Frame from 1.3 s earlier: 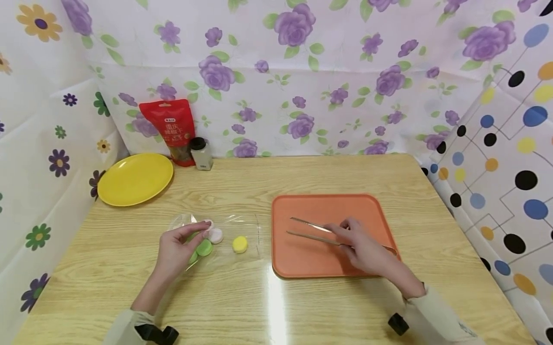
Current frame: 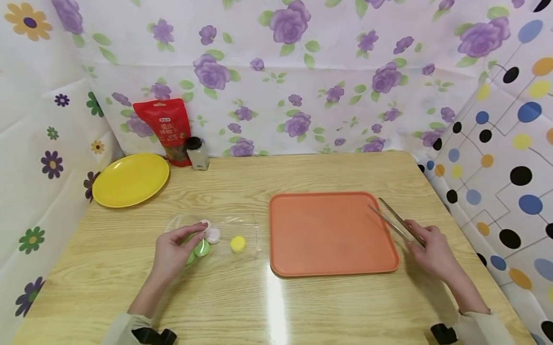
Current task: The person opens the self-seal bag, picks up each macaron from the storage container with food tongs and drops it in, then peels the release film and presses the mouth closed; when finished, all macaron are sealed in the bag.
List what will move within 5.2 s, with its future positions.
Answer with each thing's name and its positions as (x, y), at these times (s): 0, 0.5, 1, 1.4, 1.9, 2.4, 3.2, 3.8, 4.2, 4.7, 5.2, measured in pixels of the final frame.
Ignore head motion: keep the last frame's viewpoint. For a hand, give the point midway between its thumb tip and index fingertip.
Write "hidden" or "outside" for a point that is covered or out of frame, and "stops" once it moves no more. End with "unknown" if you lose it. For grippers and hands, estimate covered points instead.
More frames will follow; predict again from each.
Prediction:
clear self-seal plastic bag: (214, 241) (215, 241) (214, 241) (214, 245) (213, 245) (214, 248) (219, 249) (217, 250) (225, 243) (237, 230) (250, 213)
metal food tongs: (412, 236) (425, 243) (421, 244) (422, 250) stops
yellow macaron: (238, 244) (238, 244) (238, 244) (238, 244) (238, 244) (240, 242) (242, 240) (241, 234) (237, 228) (255, 235) (276, 219)
left hand: (205, 229) (205, 228) (205, 228) (206, 233) (208, 237) (207, 240) (229, 209) (220, 205) (210, 198) (202, 199) (200, 194)
right hand: (399, 231) (414, 235) (401, 232) (278, 276) (231, 262) (234, 257) (240, 257) (243, 252) (258, 235) (270, 223) (292, 197)

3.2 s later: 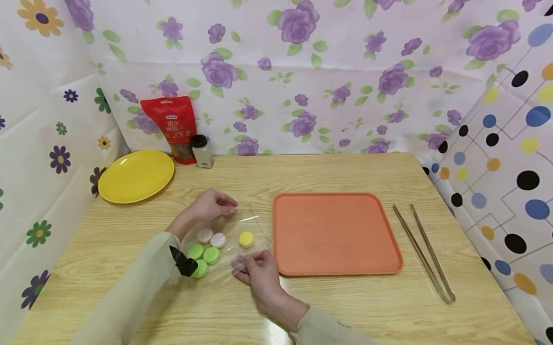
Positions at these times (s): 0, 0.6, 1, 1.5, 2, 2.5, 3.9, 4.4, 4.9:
clear self-seal plastic bag: (223, 247) (222, 247) (230, 241) (242, 229) (256, 212) (284, 217) (315, 268) (315, 268) (318, 272)
yellow macaron: (246, 239) (245, 232) (242, 227) (260, 233) (282, 218) (316, 229) (337, 299) (335, 298) hidden
left hand: (233, 207) (225, 204) (215, 196) (208, 197) (207, 193) (233, 199) (264, 245) (265, 241) (271, 246)
right hand: (244, 256) (248, 250) (263, 234) (274, 222) (298, 197) (333, 198) (351, 254) (363, 238) (276, 246)

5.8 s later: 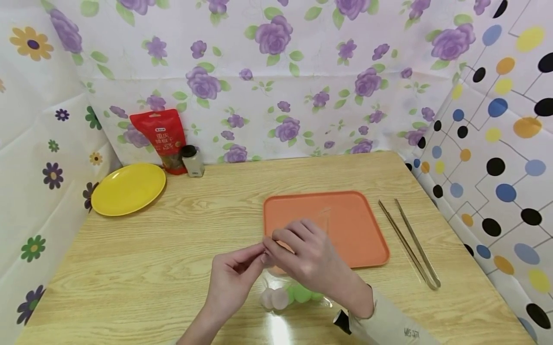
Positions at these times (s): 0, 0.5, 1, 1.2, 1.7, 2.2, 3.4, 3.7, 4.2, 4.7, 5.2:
thin clear release film strip: hidden hidden hidden hidden (288, 239) (331, 209) (405, 239) (404, 246) hidden hidden hidden
left hand: (266, 249) (269, 252) (271, 254) (271, 254) (270, 252) (254, 248) (246, 243) (247, 243) (248, 244) (251, 245) (253, 246)
right hand: (259, 248) (264, 249) (271, 247) (274, 243) (290, 230) (352, 192) (406, 211) (406, 213) (441, 209) (440, 199) (424, 203)

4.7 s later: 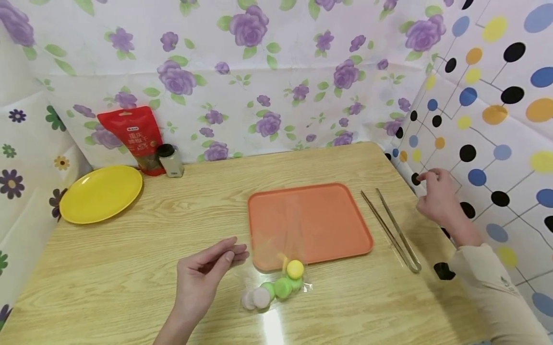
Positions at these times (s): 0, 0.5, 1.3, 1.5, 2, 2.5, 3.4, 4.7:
clear self-seal plastic bag: (277, 255) (277, 256) (278, 256) (277, 256) (277, 257) (266, 255) (267, 254) (270, 263)
left hand: (233, 245) (235, 245) (237, 246) (237, 246) (237, 246) (217, 236) (222, 235) (221, 244)
right hand: (417, 188) (403, 192) (383, 237) (381, 222) (300, 210) (296, 227) (301, 222) (311, 232)

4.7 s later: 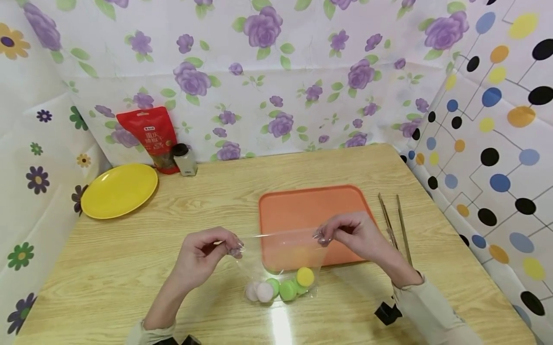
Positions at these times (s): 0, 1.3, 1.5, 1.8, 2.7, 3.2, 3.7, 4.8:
left hand: (233, 244) (238, 247) (239, 242) (245, 245) (242, 256) (239, 256) (229, 258) unknown
right hand: (322, 234) (322, 239) (318, 232) (274, 246) (300, 245) (320, 240) (320, 243) unknown

